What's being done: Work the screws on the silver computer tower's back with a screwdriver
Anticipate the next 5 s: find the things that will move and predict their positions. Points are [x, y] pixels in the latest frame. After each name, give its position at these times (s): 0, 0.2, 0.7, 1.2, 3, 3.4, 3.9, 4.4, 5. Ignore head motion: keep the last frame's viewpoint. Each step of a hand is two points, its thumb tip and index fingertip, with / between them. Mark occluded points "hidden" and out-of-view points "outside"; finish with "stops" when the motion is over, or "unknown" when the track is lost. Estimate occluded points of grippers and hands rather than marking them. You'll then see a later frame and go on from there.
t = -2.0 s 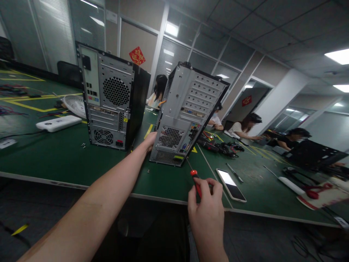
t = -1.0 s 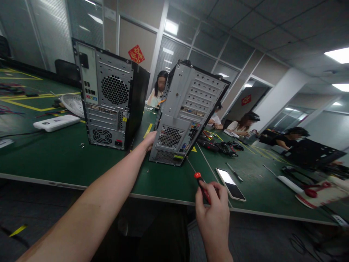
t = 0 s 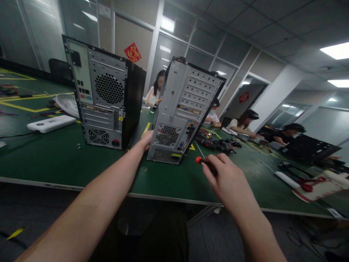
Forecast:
red and black screwdriver: [201, 161] [200, 167] [198, 172] [197, 171] [195, 178] [196, 177] [196, 172] [196, 178] [197, 180]
right hand: [204, 164]/[203, 164] [202, 169]/[203, 169] [200, 177]/[200, 173] [199, 178]/[199, 173] [195, 182]/[198, 180] [201, 179]/[198, 181] [202, 175]/[200, 177] [194, 180]/[198, 175] [197, 183]/[196, 180]

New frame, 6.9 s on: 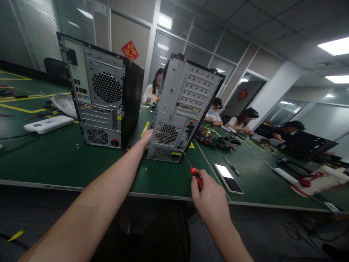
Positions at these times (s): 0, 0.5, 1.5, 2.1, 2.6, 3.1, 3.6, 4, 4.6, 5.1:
right hand: [195, 177]/[194, 174] [193, 183]/[193, 172] [194, 181]/[193, 175] [194, 184]/[194, 183] [192, 182]/[194, 179] [194, 183]/[188, 175] [200, 175]/[197, 179] [195, 183]/[194, 179] [196, 178]/[200, 175] [196, 185]/[197, 177]

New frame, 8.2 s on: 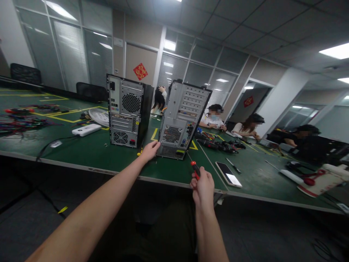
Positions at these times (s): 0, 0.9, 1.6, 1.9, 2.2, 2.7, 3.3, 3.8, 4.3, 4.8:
right hand: [202, 163]/[200, 171] [198, 163]/[197, 166] [193, 168]/[196, 170] [195, 166]/[196, 172] [193, 166]/[195, 171] [192, 169]/[194, 171] [197, 166]/[198, 171] [195, 169]/[194, 166] [193, 168]/[197, 168] [193, 165]/[197, 167]

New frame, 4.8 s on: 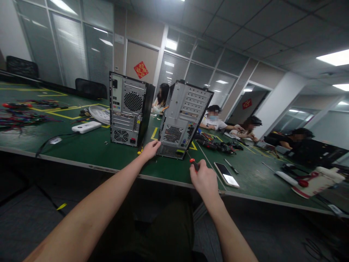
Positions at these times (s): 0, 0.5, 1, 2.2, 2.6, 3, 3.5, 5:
red and black screwdriver: [193, 162] [194, 162] [175, 176] [182, 172] [180, 173] [180, 173] [179, 175] [186, 174]
small silver screw: [156, 161] [156, 161] [156, 161] [168, 156] [166, 157] [166, 158] [166, 159] hidden
left hand: [161, 142]/[161, 146] [161, 142]/[161, 146] [161, 142]/[161, 147] [167, 156]/[169, 155] [165, 155]/[167, 155] [166, 157]/[168, 157] [166, 159]/[169, 159] [156, 146]/[159, 148]
right hand: [193, 165]/[197, 167] [195, 164]/[197, 167] [178, 180]/[181, 184] [183, 175]/[186, 180] [182, 176]/[184, 181] [181, 178]/[183, 181] [180, 181]/[181, 180] [187, 177]/[189, 179]

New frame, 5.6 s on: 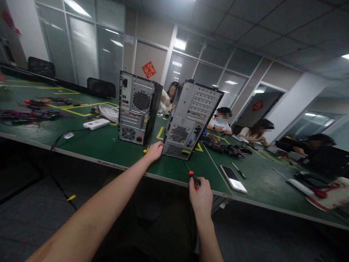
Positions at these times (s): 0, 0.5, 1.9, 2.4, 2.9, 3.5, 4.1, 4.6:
right hand: [193, 177]/[194, 181] [191, 180]/[193, 178] [189, 188]/[189, 182] [190, 187]/[191, 184] [188, 188]/[192, 186] [189, 189]/[192, 186] [192, 190]/[193, 184] [192, 191]/[192, 184]

